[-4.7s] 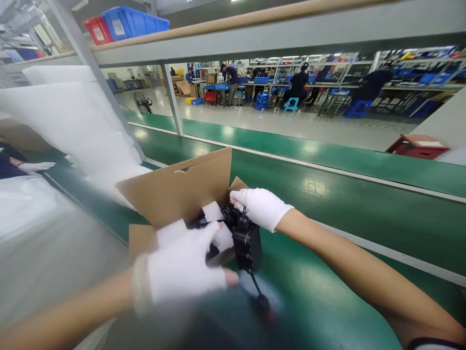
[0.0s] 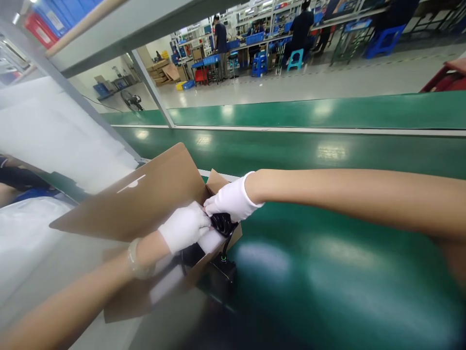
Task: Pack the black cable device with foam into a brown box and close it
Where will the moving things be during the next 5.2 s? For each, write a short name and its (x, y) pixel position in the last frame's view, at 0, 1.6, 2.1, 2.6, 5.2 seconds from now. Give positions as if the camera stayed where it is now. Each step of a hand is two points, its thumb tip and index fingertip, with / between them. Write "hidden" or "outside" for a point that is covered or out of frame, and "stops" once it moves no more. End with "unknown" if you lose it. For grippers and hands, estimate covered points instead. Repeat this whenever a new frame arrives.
black coiled cable device with red plug: (222, 228) (227, 242) (196, 249) (186, 214) hidden
left hand: (207, 227)/(205, 230) (206, 220)/(217, 222) unknown

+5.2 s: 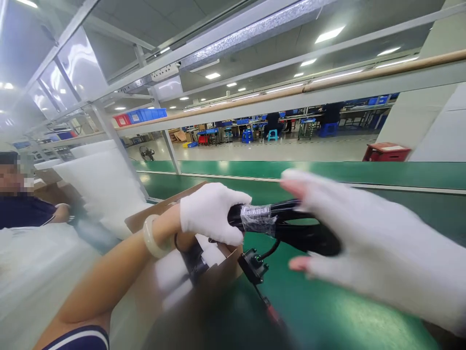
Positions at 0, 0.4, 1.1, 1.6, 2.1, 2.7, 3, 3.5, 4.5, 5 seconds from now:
brown cardboard box: (197, 262) (197, 262) (197, 262) (197, 262) (182, 246) (179, 244) (176, 241) (180, 238) (178, 230) (178, 230)
black coiled cable device with red plug: (269, 224) (270, 229) (220, 309) (216, 261) (210, 226) (218, 236) (217, 236) (220, 240) stops
left hand: (236, 234)/(234, 219) (236, 245)/(237, 207) (206, 261)/(211, 249) (201, 245)/(188, 207) (218, 266)/(209, 256) (218, 267)/(208, 259) (216, 270)/(209, 255) (212, 276)/(213, 254) (211, 268)/(208, 248) (204, 271)/(209, 246)
right hand: (286, 240)/(276, 182) (277, 206)/(271, 203) unknown

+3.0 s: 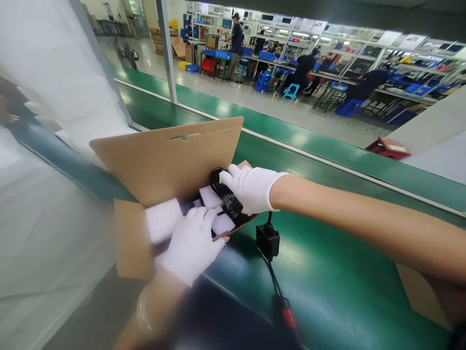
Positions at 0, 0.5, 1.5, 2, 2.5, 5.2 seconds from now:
brown cardboard box: (178, 194) (184, 193) (269, 185) stops
black coiled cable device with red plug: (232, 199) (235, 204) (239, 207) (232, 200) hidden (244, 209)
left hand: (223, 233)/(216, 216) (217, 239)/(222, 216) (227, 240)/(219, 211) (211, 235)/(218, 207) (204, 248)/(204, 216) (254, 221)/(243, 192)
right hand: (247, 202)/(227, 182) (235, 205)/(227, 193) (244, 216)/(236, 202) (230, 210)/(224, 202) unknown

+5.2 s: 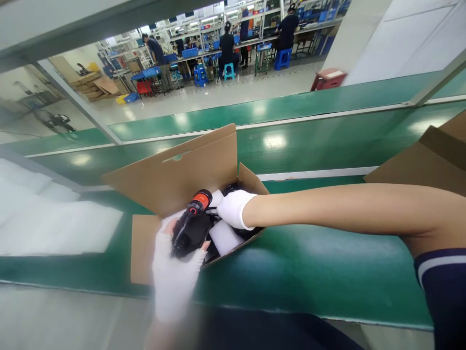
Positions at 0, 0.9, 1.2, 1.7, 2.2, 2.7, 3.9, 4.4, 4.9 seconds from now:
brown cardboard box: (193, 199) (193, 199) (193, 199) (193, 199) (193, 199) (193, 199) (205, 192) stops
black coiled cable device with red plug: (195, 228) (205, 226) (210, 225) (211, 231) (215, 236) (213, 236) (208, 204) (202, 201) (207, 204)
left hand: (201, 238)/(176, 219) (208, 239)/(191, 221) (215, 245)/(198, 216) (210, 250)/(199, 232) (202, 257)/(210, 255) (182, 248)/(167, 228) (176, 255)/(162, 238) unknown
right hand: (236, 223)/(223, 219) (228, 240)/(227, 235) (224, 233)/(229, 226) (224, 232)/(206, 215) (215, 233)/(214, 227) (224, 229)/(215, 228) (201, 237)/(201, 237) (189, 252)/(198, 247) (187, 259)/(186, 244)

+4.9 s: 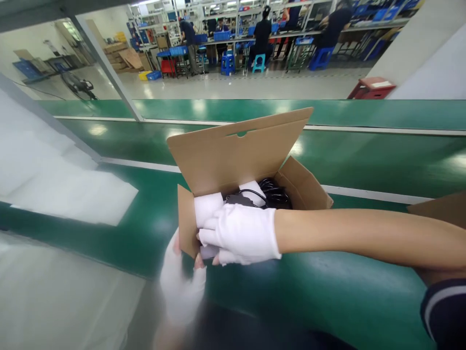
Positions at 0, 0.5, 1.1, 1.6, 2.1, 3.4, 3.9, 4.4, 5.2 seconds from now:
brown cardboard box: (242, 190) (235, 179) (235, 179) (235, 179) (235, 179) (237, 180) (235, 181) (249, 179) (241, 172)
black coiled cable device with red plug: (240, 202) (235, 218) (237, 217) (245, 206) (249, 200) (256, 195) (251, 198) (245, 202) (241, 195)
left hand: (196, 254)/(178, 235) (222, 243)/(224, 253) (229, 228)/(221, 241) (234, 230)/(243, 190) (247, 226)/(251, 195) (245, 214)/(242, 182) (256, 217)/(244, 181) (212, 233)/(203, 195) (220, 234)/(213, 240)
right hand: (214, 258)/(211, 241) (244, 229)/(233, 205) (249, 224)/(233, 206) (269, 215)/(269, 220) (264, 233)/(256, 235) (304, 183)/(285, 156) (279, 207)/(272, 187) (283, 208)/(275, 183) (249, 214)/(245, 217)

